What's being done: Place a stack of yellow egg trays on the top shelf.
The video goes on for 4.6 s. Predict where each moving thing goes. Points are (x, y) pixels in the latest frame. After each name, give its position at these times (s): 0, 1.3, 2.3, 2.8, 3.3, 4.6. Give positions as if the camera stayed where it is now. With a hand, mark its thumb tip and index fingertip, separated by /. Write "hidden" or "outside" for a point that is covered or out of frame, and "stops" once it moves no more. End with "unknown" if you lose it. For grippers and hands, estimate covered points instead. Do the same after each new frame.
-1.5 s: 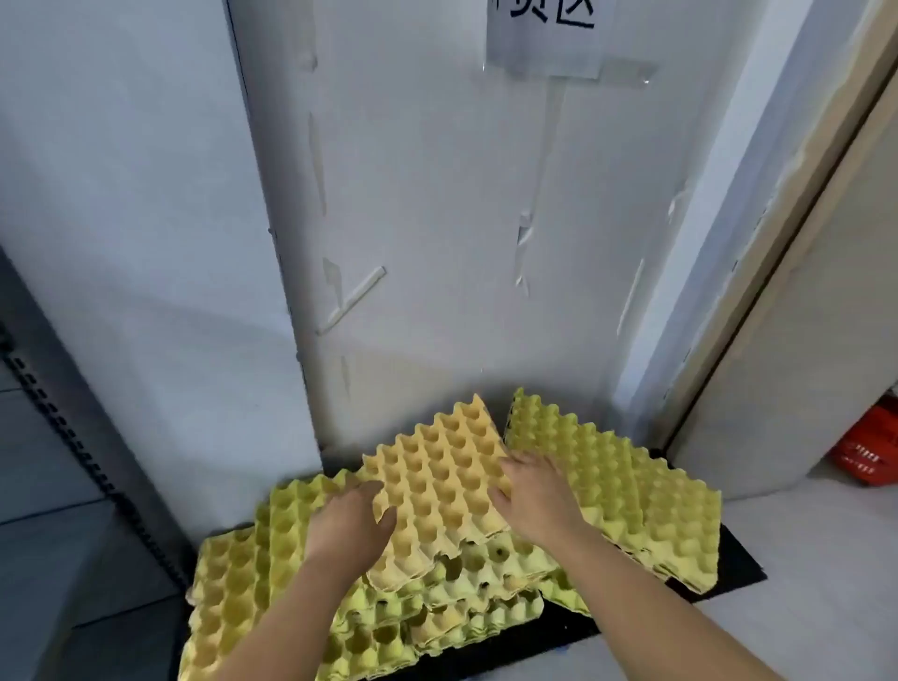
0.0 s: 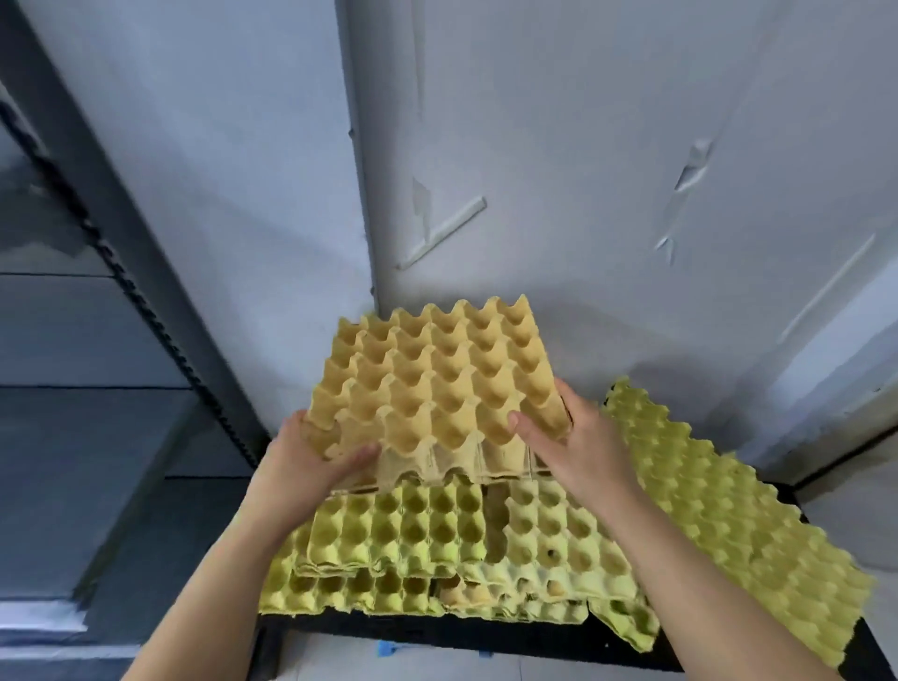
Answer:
orange-yellow egg tray stack: (435, 393) hidden outside outside outside outside

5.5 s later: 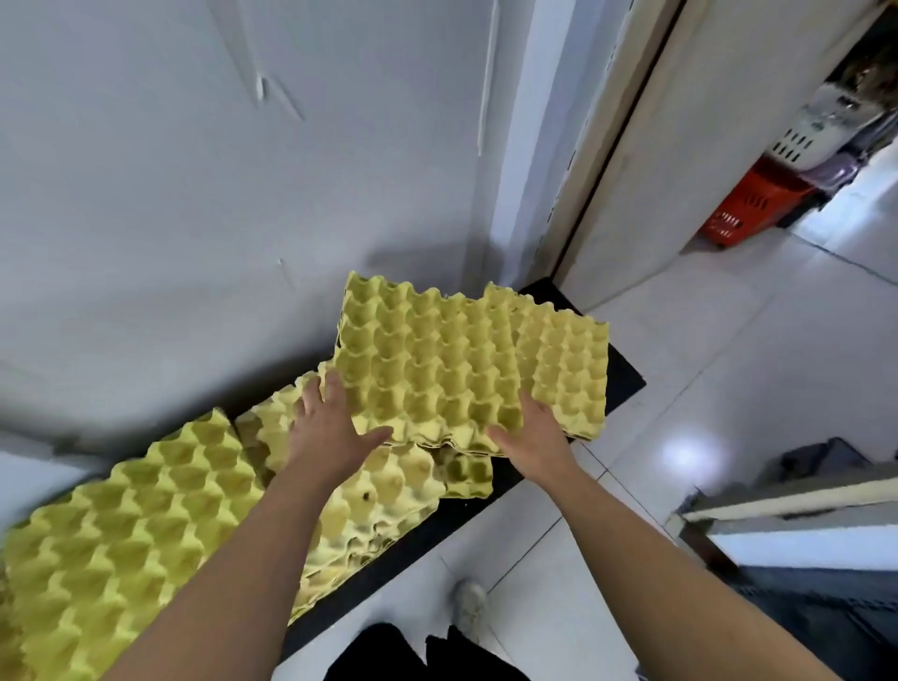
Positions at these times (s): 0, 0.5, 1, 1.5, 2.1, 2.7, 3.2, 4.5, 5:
greenish-yellow egg tray stack: (428, 365) (425, 355) (361, 319) outside hidden hidden hidden hidden hidden
left hand: (389, 426)/(328, 367) (391, 420)/(323, 368) (333, 413)/(241, 360) outside unknown
right hand: (486, 424)/(519, 387) (469, 413)/(518, 387) (437, 381)/(492, 322) (157, 645)/(226, 439) unknown

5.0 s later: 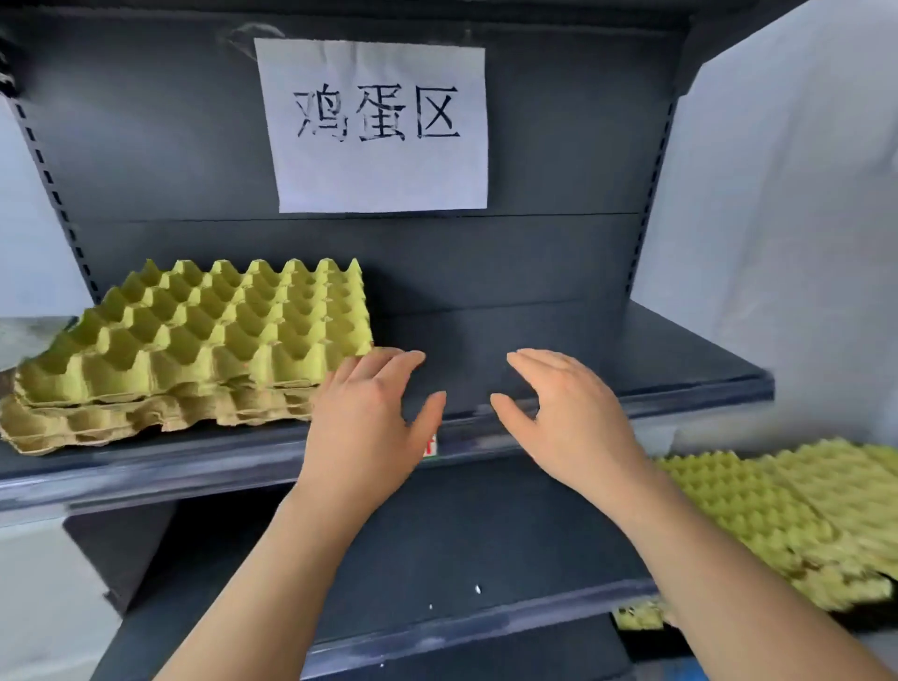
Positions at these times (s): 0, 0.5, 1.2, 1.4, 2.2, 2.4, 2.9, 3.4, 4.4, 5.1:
greenish-yellow egg tray stack: (737, 506) (737, 506) (737, 506) (737, 506) (733, 500) (735, 498) (764, 463) (864, 406) (812, 308) (324, 265)
left hand: (438, 394)/(419, 364) (851, 483)/(812, 449) (824, 496)/(793, 474) (791, 505)/(756, 481) (770, 549)/(694, 535) (763, 547)/(691, 521) (791, 501)/(725, 480) outside/(851, 434) outside/(768, 373) (314, 386)/(54, 321)
right hand: (494, 392)/(506, 352) outside outside (875, 494)/(872, 480) (804, 533)/(796, 503) (804, 526)/(797, 498) (831, 482)/(825, 454) outside outside/(828, 288) (421, 306)/(434, 232)

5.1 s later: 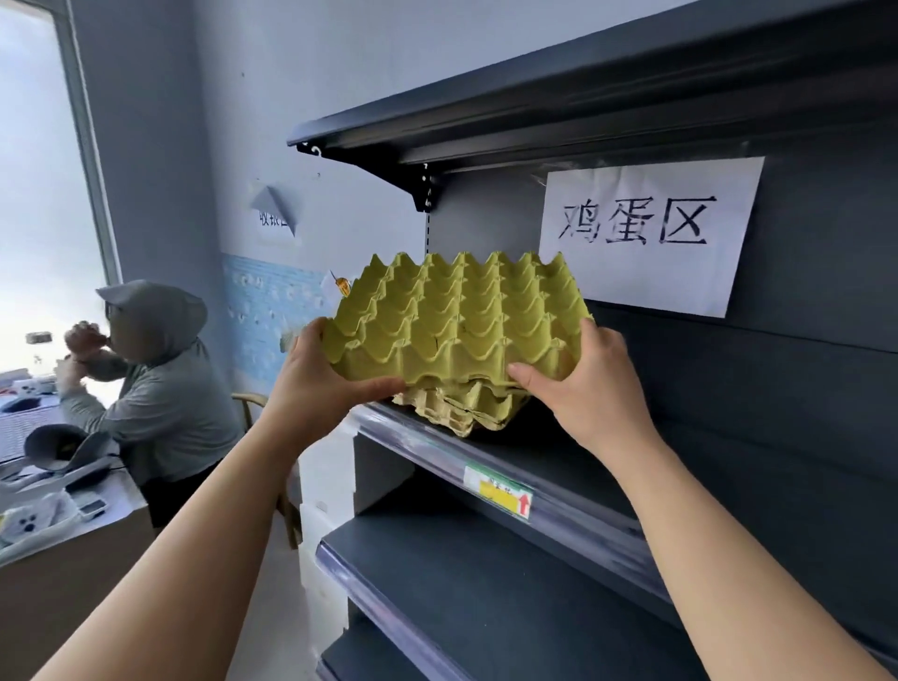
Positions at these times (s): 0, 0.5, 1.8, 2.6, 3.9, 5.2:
greenish-yellow egg tray stack: (460, 320) (430, 316) (455, 360) stops
left hand: (407, 383)/(339, 314) (358, 344)/(334, 298) (396, 380)/(407, 354) outside unknown
right hand: (507, 366)/(571, 319) (422, 343)/(495, 311) (441, 390)/(475, 371) outside unknown

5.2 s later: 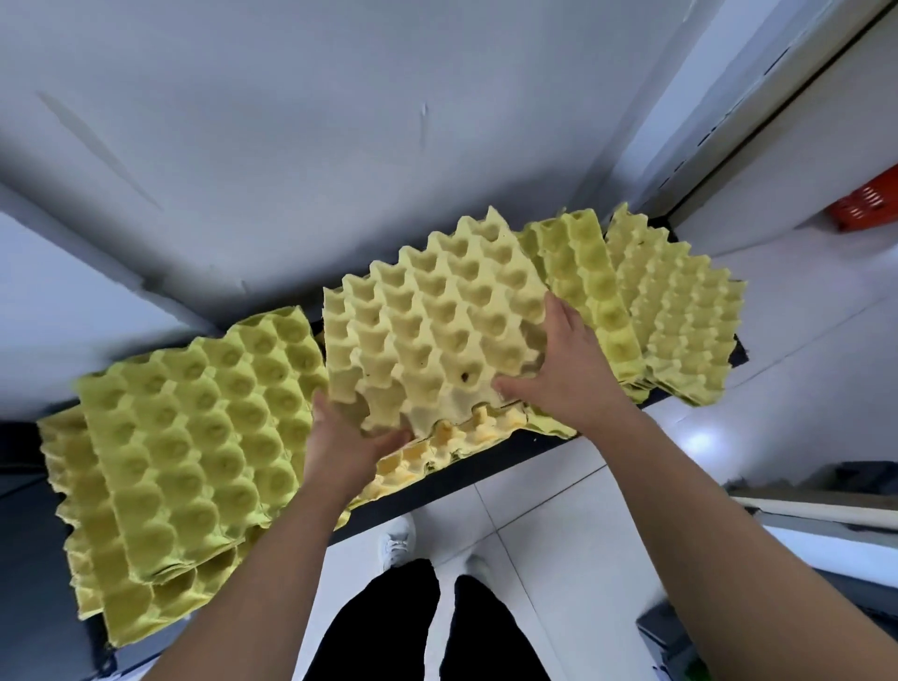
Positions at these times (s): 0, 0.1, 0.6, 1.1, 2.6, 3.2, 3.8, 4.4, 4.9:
pale yellow egg tray stack: (435, 326) (434, 312) (328, 306) hidden hidden hidden hidden hidden hidden
left hand: (413, 436)/(333, 393) (408, 433)/(323, 387) (337, 679)/(81, 584) unknown
right hand: (490, 378)/(550, 284) (496, 371)/(558, 269) (557, 453)/(618, 195) unknown

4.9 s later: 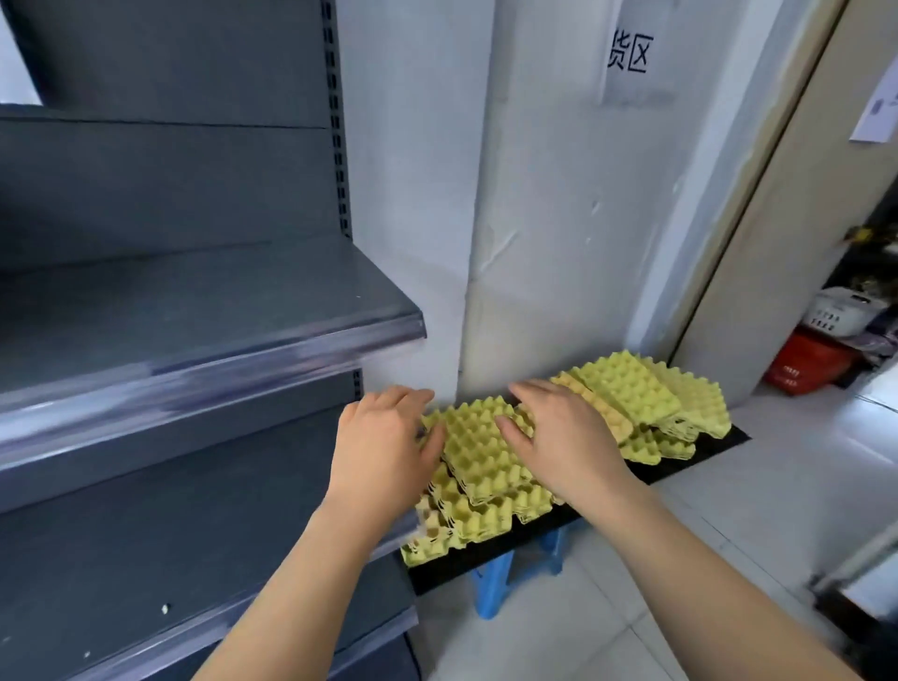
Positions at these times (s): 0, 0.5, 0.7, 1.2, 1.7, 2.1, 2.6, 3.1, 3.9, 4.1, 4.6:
greenish-yellow egg tray stack: (480, 447) (480, 447) (480, 447) (480, 447) (490, 437) (491, 432) (503, 388) (540, 319) (375, 241) (191, 251) outside
left hand: (435, 429)/(426, 408) (545, 414)/(533, 399) (540, 406)/(529, 393) (512, 445)/(490, 432) (500, 483)/(451, 463) (504, 471)/(451, 451) (519, 418)/(466, 411) (584, 354)/(520, 337) (477, 339)/(294, 303) (296, 392)/outside unknown
right hand: (499, 417)/(510, 401) (600, 397)/(605, 387) (595, 391)/(597, 382) (554, 417)/(554, 402) (534, 463)/(534, 433) (534, 454)/(536, 429) (546, 396)/(549, 374) (597, 330)/(589, 302) (501, 268)/(481, 210) (373, 268)/(362, 201) outside

